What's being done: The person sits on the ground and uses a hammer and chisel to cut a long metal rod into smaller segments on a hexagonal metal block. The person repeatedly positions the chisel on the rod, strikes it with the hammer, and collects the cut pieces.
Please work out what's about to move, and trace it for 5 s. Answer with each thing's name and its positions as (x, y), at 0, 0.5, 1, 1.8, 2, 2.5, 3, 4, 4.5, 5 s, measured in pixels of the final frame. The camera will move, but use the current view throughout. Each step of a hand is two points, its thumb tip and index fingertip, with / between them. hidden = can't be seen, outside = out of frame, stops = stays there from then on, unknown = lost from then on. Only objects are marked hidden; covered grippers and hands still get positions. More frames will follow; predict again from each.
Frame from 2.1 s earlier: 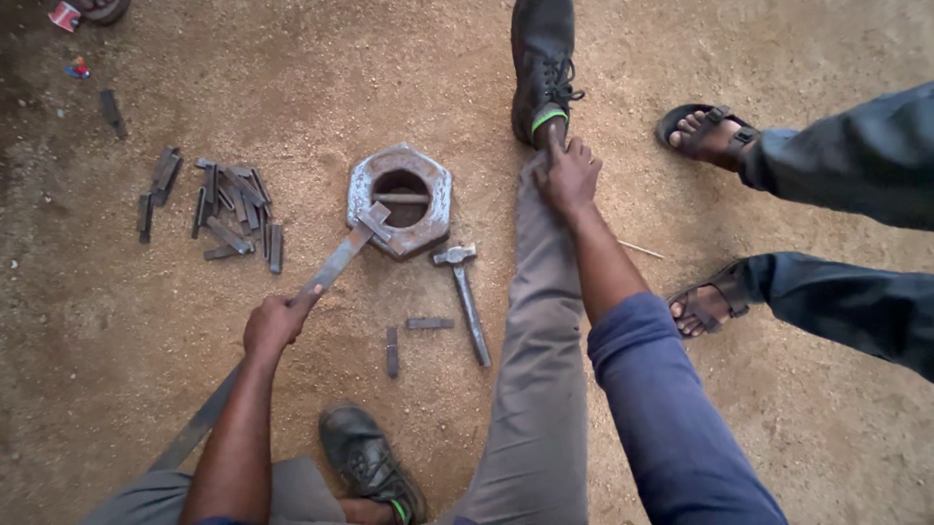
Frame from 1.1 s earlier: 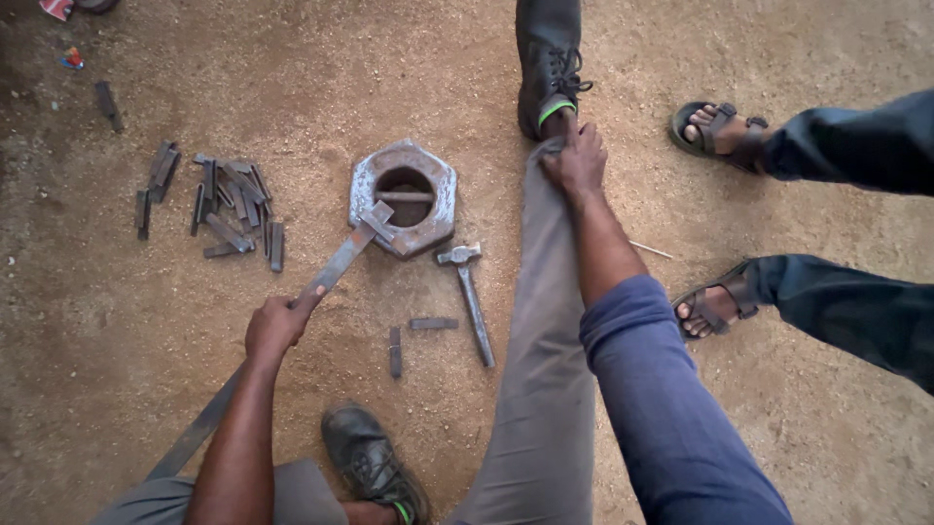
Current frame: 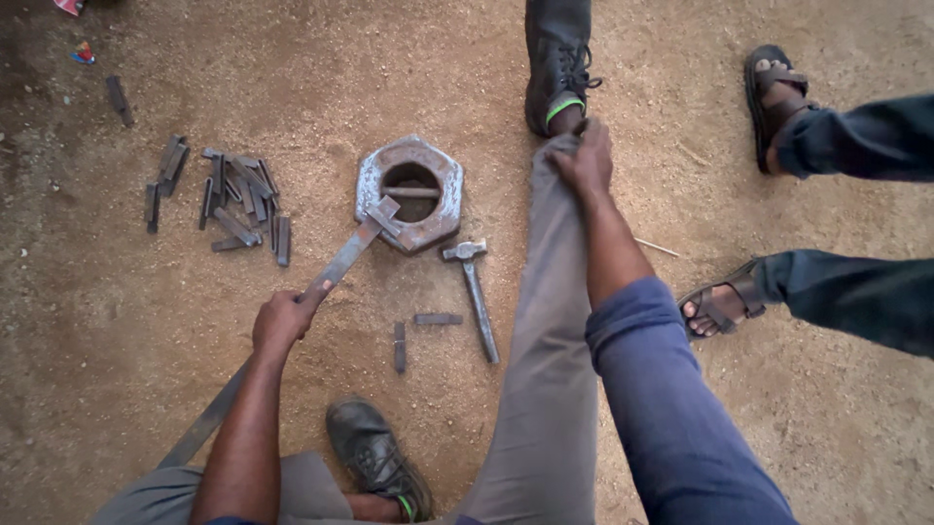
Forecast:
long flat metal bar: (280, 328) (283, 329) (289, 333) (294, 319) (294, 315) (292, 317) (294, 317) (313, 334) (296, 347) (308, 335)
metal-handled hammer: (474, 290) (474, 290) (474, 290) (474, 290) (474, 290) (477, 279) (481, 275) (454, 394) stops
folded metal clip: (384, 220) (386, 221) (387, 217) (393, 210) (393, 208) (393, 205) (393, 204) (414, 210) (413, 225) (418, 215)
left hand: (328, 285)/(309, 322) (331, 287)/(311, 320) (333, 284)/(313, 310) (339, 276)/(314, 291) (338, 276)/(315, 293) (336, 275)/(316, 292) (339, 276)/(317, 290) (361, 286)/(338, 291) (359, 293)/(335, 320) (357, 294)/(335, 320)
right hand: (549, 155)/(583, 122) (548, 164)/(571, 116) (550, 208)/(553, 183) (529, 289)/(526, 262) (526, 294)/(522, 269) (479, 346)/(474, 325) (474, 340)/(481, 325) (388, 521)/(362, 473) outside (463, 264)/(464, 255)

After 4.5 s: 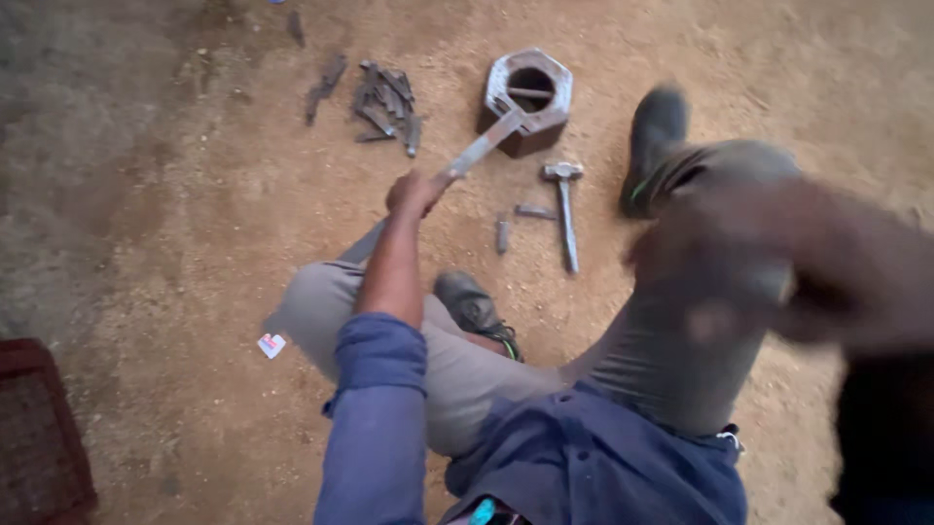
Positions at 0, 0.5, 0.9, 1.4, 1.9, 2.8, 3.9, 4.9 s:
metal-handled hammer: (566, 211) (566, 211) (552, 189) (545, 179) (557, 64) (515, 122) (512, 93) (515, 97)
folded metal clip: (511, 114) (509, 116) (495, 117) (491, 120) (488, 107) (488, 122) stops
left hand: (456, 173)/(430, 201) (450, 182)/(425, 209) (448, 177)/(421, 196) (444, 168)/(416, 188) (437, 162)/(411, 184) (443, 165)/(420, 194) stops
right hand: (663, 226)/(637, 185) (551, 152)/(549, 149) (548, 237)/(563, 232) (521, 205)/(526, 215) (529, 139)/(540, 133) (508, 179)/(520, 178) (509, 148)/(520, 155) (517, 162)/(527, 169)

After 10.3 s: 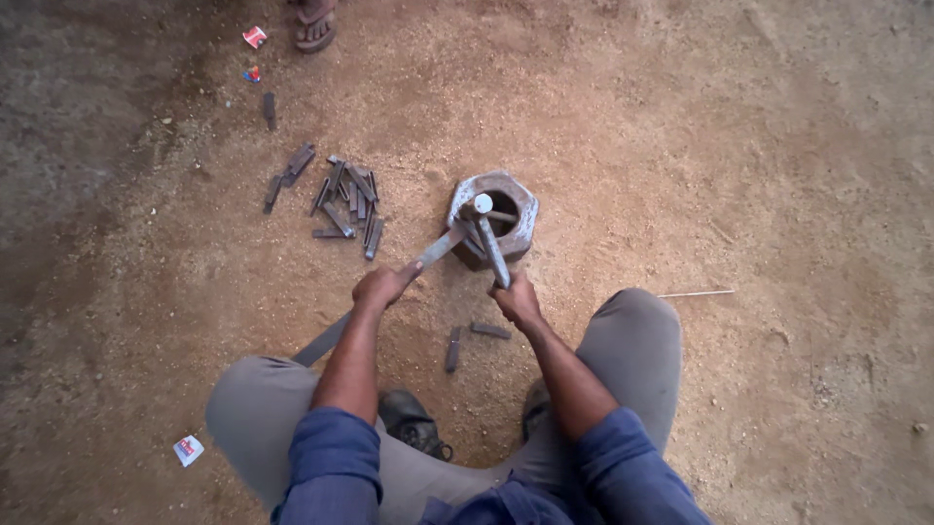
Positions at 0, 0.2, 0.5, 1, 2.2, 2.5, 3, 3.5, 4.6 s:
metal-handled hammer: (490, 245) (490, 246) (490, 245) (490, 246) (534, 250) (533, 247) (534, 249) (534, 249) (543, 273)
left hand: (420, 264)/(392, 284) (423, 266)/(395, 286) (422, 264)/(397, 290) (418, 262)/(395, 293) (421, 265)/(395, 289) (423, 265)/(395, 283) (424, 269)/(397, 287) (423, 268)/(399, 283) (442, 279)/(422, 292)
right hand: (489, 289)/(495, 289) (489, 290)/(495, 288) (489, 290)/(495, 286) (490, 291)/(496, 285) (511, 283)/(519, 281) (510, 284)/(518, 281) (511, 286)/(517, 284) (512, 284)/(516, 282) (526, 282)/(530, 280)

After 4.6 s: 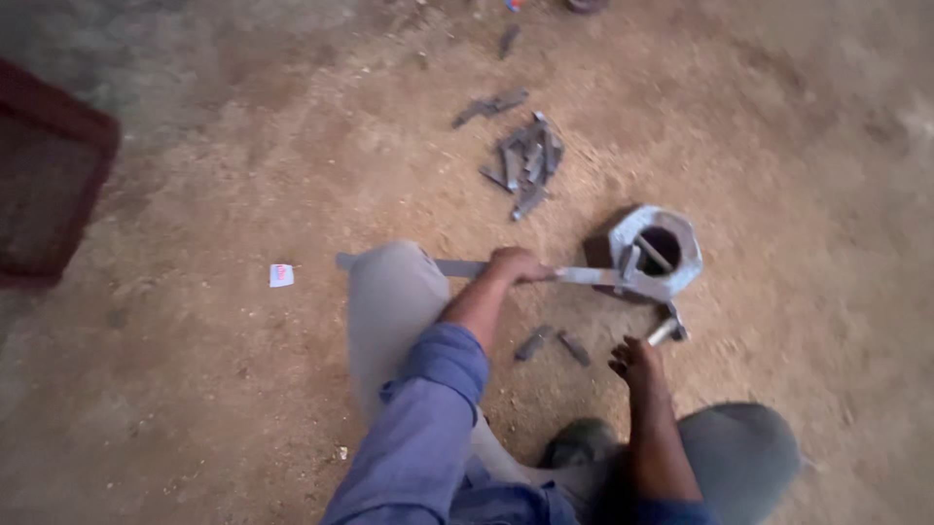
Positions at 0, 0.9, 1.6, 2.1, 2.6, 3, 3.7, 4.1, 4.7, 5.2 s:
metal-handled hammer: (658, 334) (622, 363) stops
folded metal clip: (508, 41) hidden (518, 92) (479, 138) (421, 187) (421, 187) (421, 187) hidden hidden hidden
folded metal clip: (505, 98) (505, 98) (505, 98) (505, 98) (505, 98) (507, 126) (478, 148) stops
folded metal clip: (509, 105) (509, 105) (509, 105) (509, 105) (509, 105) (509, 129) (486, 151) stops
folded metal clip: (493, 178) (493, 178) (493, 178) (493, 178) (493, 178) (493, 178) (493, 178) (504, 197) (517, 220) (465, 172)
folded metal clip: (509, 166) (509, 166) (509, 166) (509, 166) (509, 166) (509, 166) (509, 166) (519, 188) (510, 190) (446, 180)
folded metal clip: hidden (531, 148) (531, 148) (531, 148) (531, 148) (531, 148) (454, 157) (439, 169) stops
folded metal clip: hidden hidden (533, 183) (533, 183) (533, 183) (533, 183) (460, 173) (454, 181) stops
left hand: (558, 278)/(529, 276) (525, 300)/(502, 286) (526, 124)/(519, 103) (483, 160)/(484, 145) (489, 169)/(484, 150) (482, 169)/(478, 157) (474, 190)/(479, 162) (515, 219)/(505, 211) (507, 204)/(491, 196) (504, 228)/(483, 212)
right hand: (628, 330)/(632, 330) (624, 205)/(638, 189) (616, 233)/(632, 234) (614, 242)/(629, 245) (615, 243)/(630, 249) stops

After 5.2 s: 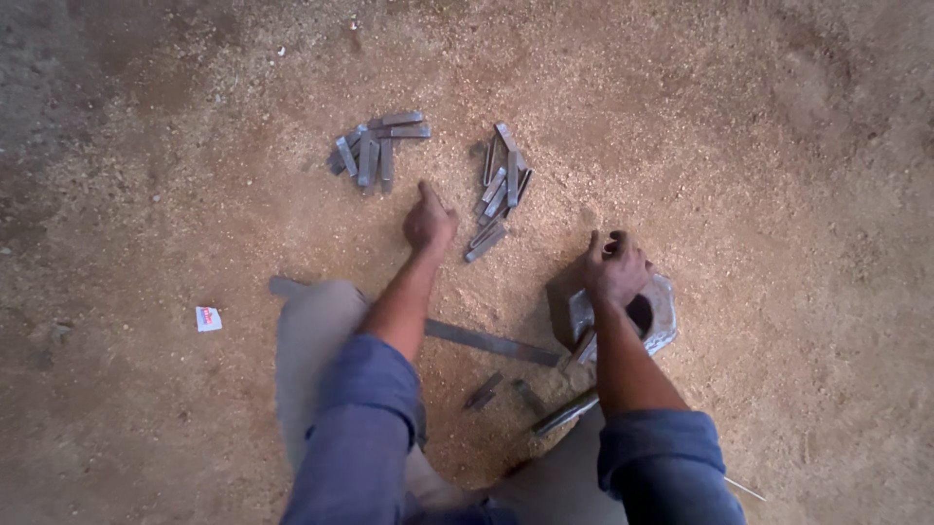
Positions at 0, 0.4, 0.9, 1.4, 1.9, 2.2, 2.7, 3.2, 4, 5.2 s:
folded metal clip: (489, 162) (484, 150) (435, 163) (384, 182) stops
folded metal clip: (506, 140) (506, 140) (444, 156) (404, 178) stops
folded metal clip: (512, 178) (512, 178) (512, 178) (508, 173) (487, 173) (482, 171) (429, 161) (419, 164) stops
folded metal clip: hidden hidden (506, 137) (506, 137) (506, 137) (506, 137) (506, 137) (506, 137) (498, 160) (431, 146)
folded metal clip: hidden hidden (495, 191) (495, 191) (495, 191) (495, 191) (495, 191) (495, 191) (495, 188) (435, 161)
left hand: (450, 205)/(423, 183) (495, 171)/(468, 141) (450, 175)/(427, 149) (504, 193)/(491, 179) (482, 190)/(469, 166) (475, 190)/(466, 166) (430, 180)/(410, 159) (491, 189)/(496, 129) (493, 197)/(495, 149) (508, 200)/(487, 173)

